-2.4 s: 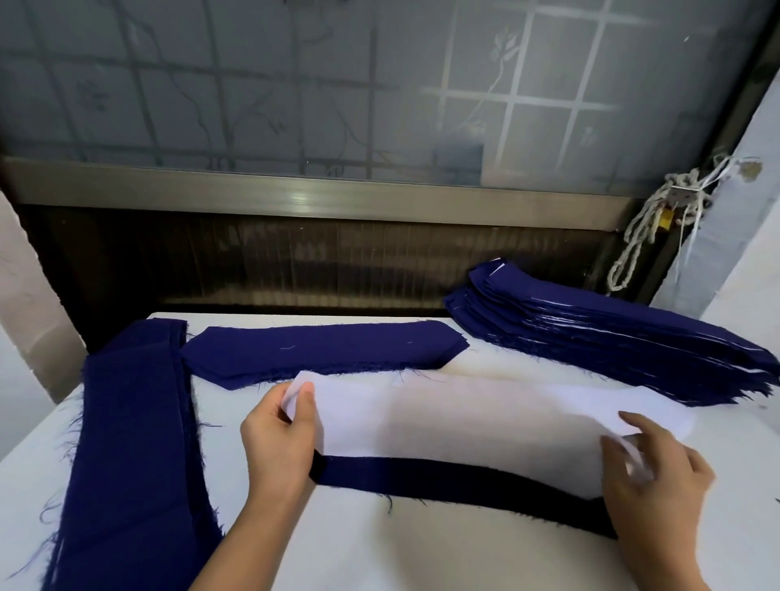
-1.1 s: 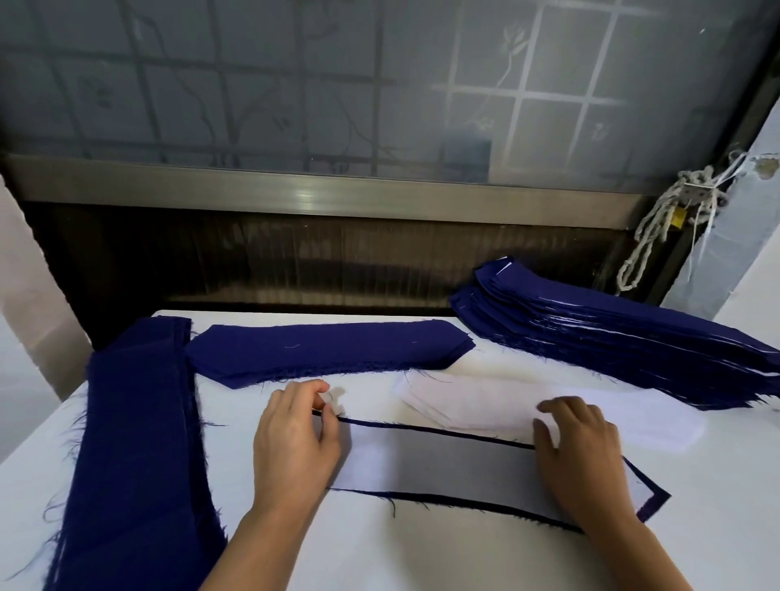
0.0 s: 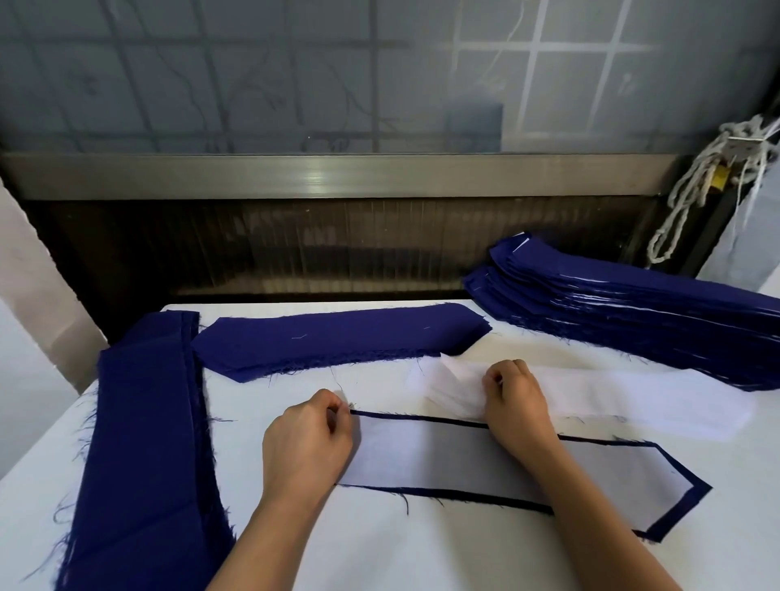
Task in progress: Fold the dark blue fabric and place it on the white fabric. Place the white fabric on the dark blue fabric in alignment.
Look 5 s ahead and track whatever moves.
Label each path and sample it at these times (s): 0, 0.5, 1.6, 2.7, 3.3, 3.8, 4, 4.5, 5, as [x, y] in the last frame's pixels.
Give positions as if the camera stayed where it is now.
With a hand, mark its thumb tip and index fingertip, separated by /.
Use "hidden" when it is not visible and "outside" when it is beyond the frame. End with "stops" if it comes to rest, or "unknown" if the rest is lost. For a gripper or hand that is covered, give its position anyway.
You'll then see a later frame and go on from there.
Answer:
white fabric piece: [579, 396] [567, 398] [485, 410] [490, 456] stops
dark blue fabric piece: [341, 336] [341, 336] [341, 336] [341, 336] [341, 336] [341, 336] [342, 336] [352, 335] [359, 332]
left hand: [337, 407]/[339, 419] [365, 388]/[382, 410] [326, 387]/[334, 389] [301, 417]/[301, 430] [304, 410]/[303, 429] [292, 391]/[281, 381] [257, 337]/[248, 345] [245, 339]/[240, 349] [280, 345]/[281, 344]
right hand: [495, 380]/[488, 386] [461, 385]/[457, 387] [622, 448]/[605, 408] [676, 457]/[670, 436] [679, 464]/[674, 450] [682, 482]/[672, 450] [675, 480]/[669, 451] [662, 467]/[654, 447] [656, 467]/[652, 456]

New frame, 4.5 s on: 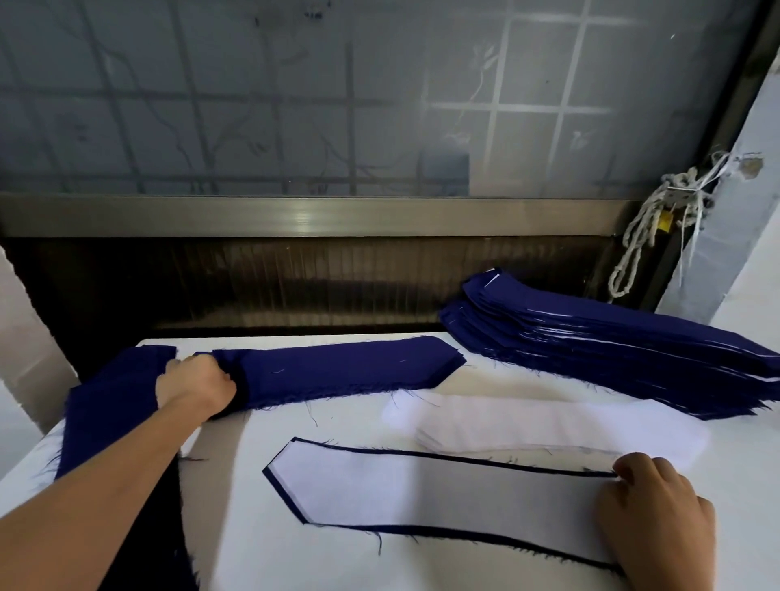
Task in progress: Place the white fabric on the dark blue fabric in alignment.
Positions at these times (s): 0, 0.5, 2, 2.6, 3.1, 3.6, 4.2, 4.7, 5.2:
dark blue fabric piece: [329, 369] [336, 366] [362, 427] [447, 442] [411, 440] [447, 448] [462, 498] stops
left hand: [221, 374]/[215, 385] [257, 381]/[257, 379] [263, 435]/[282, 394] [339, 429]/[345, 420] [291, 410]/[293, 402] [267, 404]/[266, 397] [289, 436]/[290, 443] [267, 448]/[260, 418] [306, 441]/[292, 453]
right hand: [624, 498]/[617, 477] [619, 498]/[615, 486] [446, 424]/[429, 415] [369, 494]/[369, 406] [503, 455]/[484, 445] [652, 471]/[645, 457] [644, 484]/[640, 471] [658, 507]/[658, 475] [612, 473]/[633, 480]

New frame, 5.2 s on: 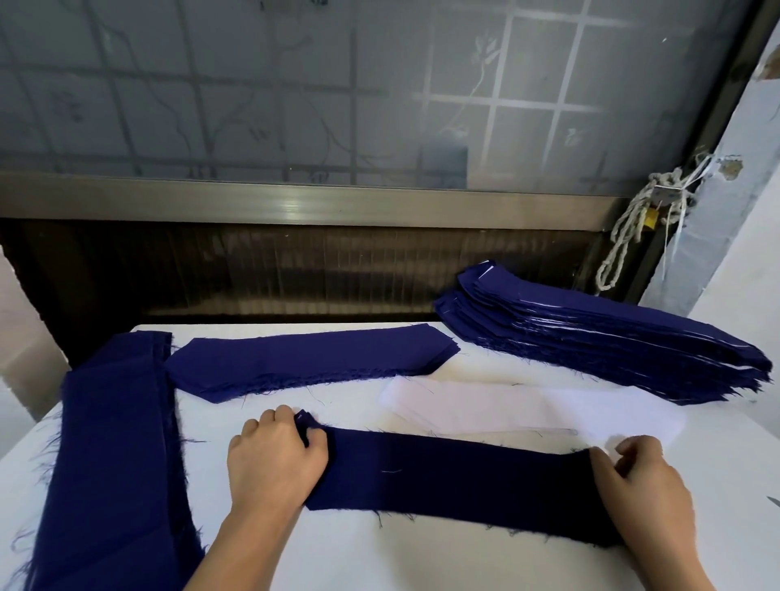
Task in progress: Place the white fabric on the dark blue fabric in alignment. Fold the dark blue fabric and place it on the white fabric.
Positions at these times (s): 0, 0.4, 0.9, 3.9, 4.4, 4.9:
dark blue fabric piece: [457, 480] [458, 484] [420, 488] [117, 477] stops
dark blue fabric piece: [313, 358] [313, 358] [313, 358] [319, 352] [320, 356] [341, 358]
left hand: [308, 423]/[294, 434] [304, 430]/[295, 436] [237, 440]/[240, 439] [238, 370]/[234, 360] [234, 329]/[220, 337] [304, 411]/[305, 407]
right hand: [597, 452]/[617, 458] [569, 456]/[595, 477] [553, 508]/[540, 484] unknown

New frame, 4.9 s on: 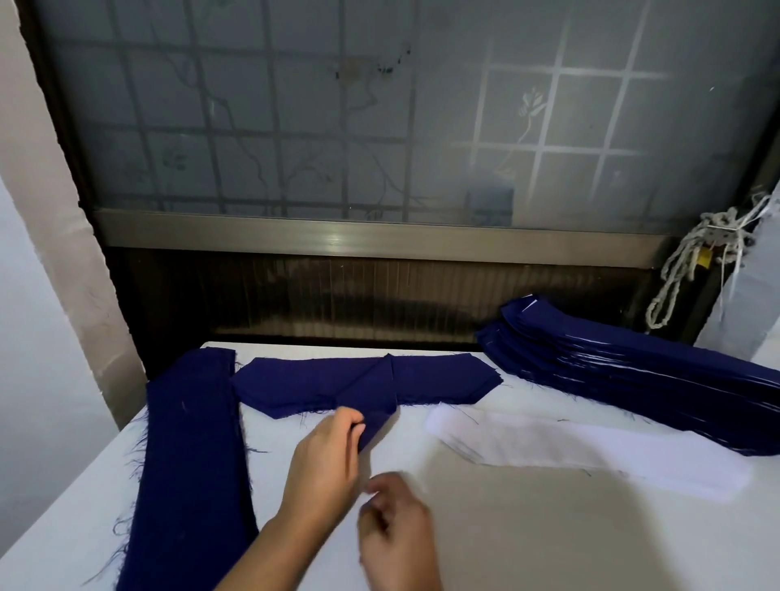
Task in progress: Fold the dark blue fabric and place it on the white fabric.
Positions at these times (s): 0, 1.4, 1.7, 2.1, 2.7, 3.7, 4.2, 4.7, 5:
dark blue fabric piece: [392, 383] [504, 490] [506, 506] [507, 512] [498, 518] stops
white fabric piece: [587, 447] [587, 447] [587, 447] [587, 447] [584, 449] [583, 444] [513, 461] [481, 470] [494, 479]
left hand: [357, 430]/[359, 427] [321, 428]/[324, 423] [321, 446]/[333, 440] [351, 450]/[353, 444] [365, 461]/[367, 464] [375, 444]/[371, 459] [378, 441]/[364, 467] [356, 436]/[361, 445] [356, 434]/[356, 442]
right hand: [372, 513]/[361, 490] [669, 475]/[698, 479] [686, 513]/[696, 486] [670, 509]/[680, 473] [499, 425]/[491, 426] [520, 421]/[512, 419] [424, 463]/[411, 458] [492, 480]/[467, 437] [615, 516]/[590, 479]

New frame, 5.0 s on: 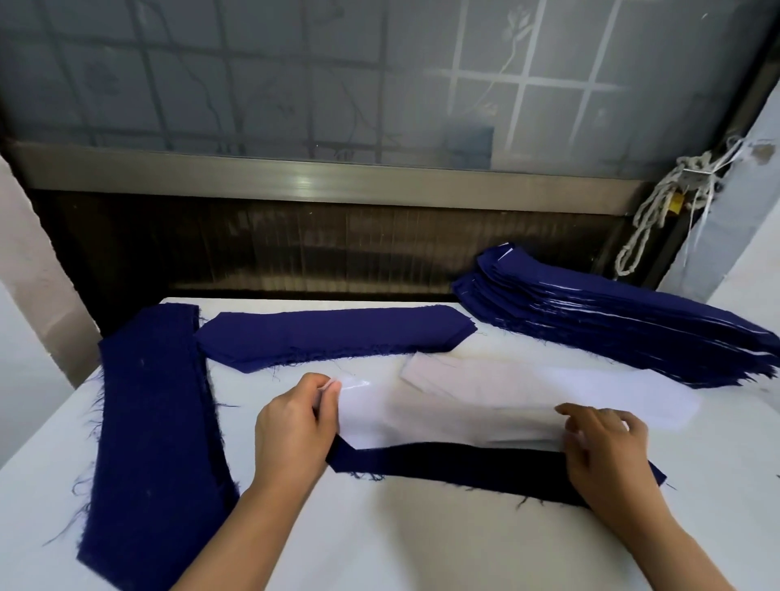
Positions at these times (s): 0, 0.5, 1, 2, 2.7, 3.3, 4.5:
white fabric piece: [469, 420] [463, 405] [470, 446] stops
white fabric piece: [555, 385] [555, 385] [555, 385] [555, 385] [553, 383] [547, 377] [465, 400]
left hand: [331, 384]/[331, 392] [306, 373]/[309, 385] [314, 397]/[320, 410] [355, 407]/[341, 389] [340, 408]/[337, 403] [342, 380]/[346, 396] [333, 380]/[333, 386]
right hand: [579, 447]/[559, 416] [604, 418]/[600, 414] [622, 442]/[618, 429] [502, 376]/[494, 371] [484, 377]/[473, 371] [464, 365]/[458, 368] [545, 433]/[526, 404]

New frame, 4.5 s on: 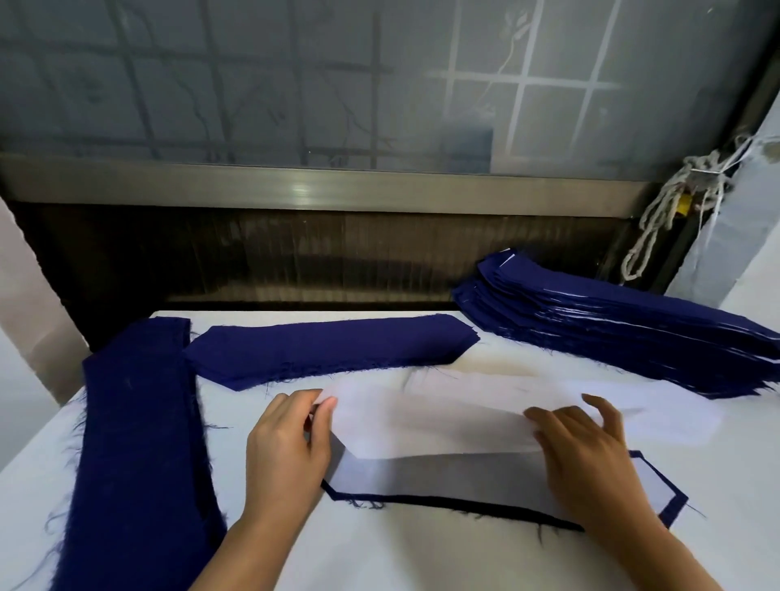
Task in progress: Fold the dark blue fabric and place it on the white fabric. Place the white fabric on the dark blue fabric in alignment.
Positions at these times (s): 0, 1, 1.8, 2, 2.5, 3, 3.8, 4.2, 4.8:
dark blue fabric piece: [481, 508] [481, 508] [481, 508] [481, 508] [481, 526] [482, 506] [472, 516] stops
white fabric piece: [469, 422] [481, 472] [478, 483] [477, 482] [476, 484] [479, 478] [471, 477] stops
dark blue fabric piece: [333, 346] [333, 346] [333, 346] [333, 346] [333, 346] [333, 346] [333, 346] [342, 346] [350, 345]
left hand: [328, 401]/[328, 406] [308, 425]/[316, 413] [307, 452]/[305, 420] [348, 442]/[342, 417] [337, 465]/[343, 451] [317, 448]/[326, 435] [297, 450]/[292, 417] [243, 346]/[217, 348] [283, 358]/[281, 364]
right hand: [556, 452]/[535, 421] [651, 472]/[648, 469] [657, 491]/[653, 463] [615, 474]/[624, 454] [616, 490]/[616, 486] [634, 477]/[636, 459] [640, 481]/[640, 452] [623, 463]/[620, 456] [625, 468]/[620, 465]

